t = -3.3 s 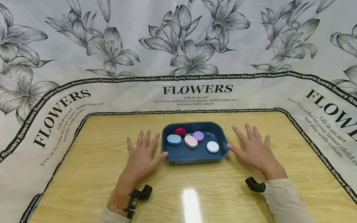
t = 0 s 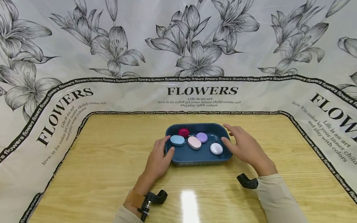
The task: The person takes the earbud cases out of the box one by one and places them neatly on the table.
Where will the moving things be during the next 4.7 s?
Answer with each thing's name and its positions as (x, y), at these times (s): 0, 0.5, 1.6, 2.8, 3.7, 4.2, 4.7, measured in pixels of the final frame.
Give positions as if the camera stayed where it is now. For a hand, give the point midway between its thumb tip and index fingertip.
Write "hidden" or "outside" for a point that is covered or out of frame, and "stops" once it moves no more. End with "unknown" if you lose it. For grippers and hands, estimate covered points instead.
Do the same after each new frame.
right hand: (227, 131) (221, 131) (204, 132) (196, 136) (194, 140) (194, 143) (194, 143)

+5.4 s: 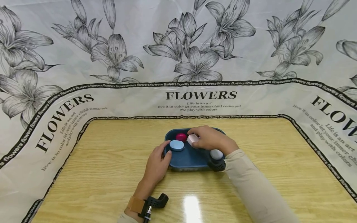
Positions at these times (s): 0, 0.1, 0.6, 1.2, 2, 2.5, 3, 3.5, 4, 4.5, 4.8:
pink oval earbud case: (194, 141) (193, 142) (193, 140) (197, 140) (201, 141) (209, 141) (218, 142) (223, 138) (229, 136) (236, 134) (242, 132)
right hand: (195, 139) (195, 140) (194, 137) (198, 135) (203, 138) (211, 139) (221, 139) (227, 135) (234, 133) (242, 130) (248, 129)

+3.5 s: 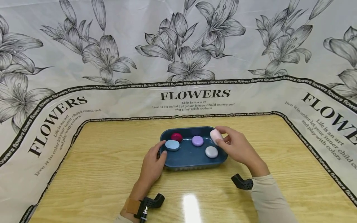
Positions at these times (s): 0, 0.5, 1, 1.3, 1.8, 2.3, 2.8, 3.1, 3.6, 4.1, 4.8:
pink oval earbud case: (216, 137) (223, 135) (230, 132) (235, 131) (240, 131) (239, 132) (240, 136) (243, 138) (245, 138) (247, 136) (238, 134)
right hand: (221, 134) (227, 131) (235, 128) (241, 127) (244, 127) (244, 130) (245, 134) (248, 136) (247, 137) (245, 135) (238, 133)

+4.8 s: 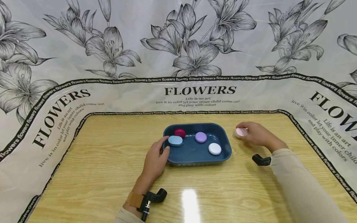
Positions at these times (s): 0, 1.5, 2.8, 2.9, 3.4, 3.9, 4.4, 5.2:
right hand: (242, 131) (239, 134) (231, 123) (231, 123) (217, 124) (205, 128) (193, 133) (185, 135)

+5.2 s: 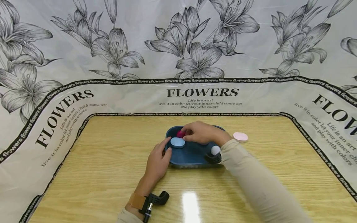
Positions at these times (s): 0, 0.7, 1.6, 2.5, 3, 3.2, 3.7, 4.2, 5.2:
right hand: (187, 136) (182, 138) (183, 144) (182, 146) (180, 146) (180, 146) (180, 147) (179, 147) (183, 146)

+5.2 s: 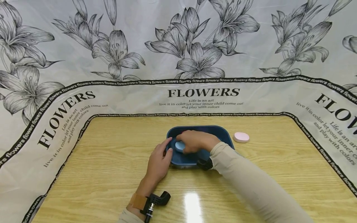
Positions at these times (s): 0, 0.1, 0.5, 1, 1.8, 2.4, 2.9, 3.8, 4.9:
light blue oval earbud case: (181, 146) (181, 146) (185, 143) (189, 142) (194, 139) (207, 133) (210, 133) (233, 132) (254, 129)
right hand: (184, 146) (185, 146) (187, 144) (190, 142) (194, 137) (208, 132) (211, 131) (234, 129) (256, 126)

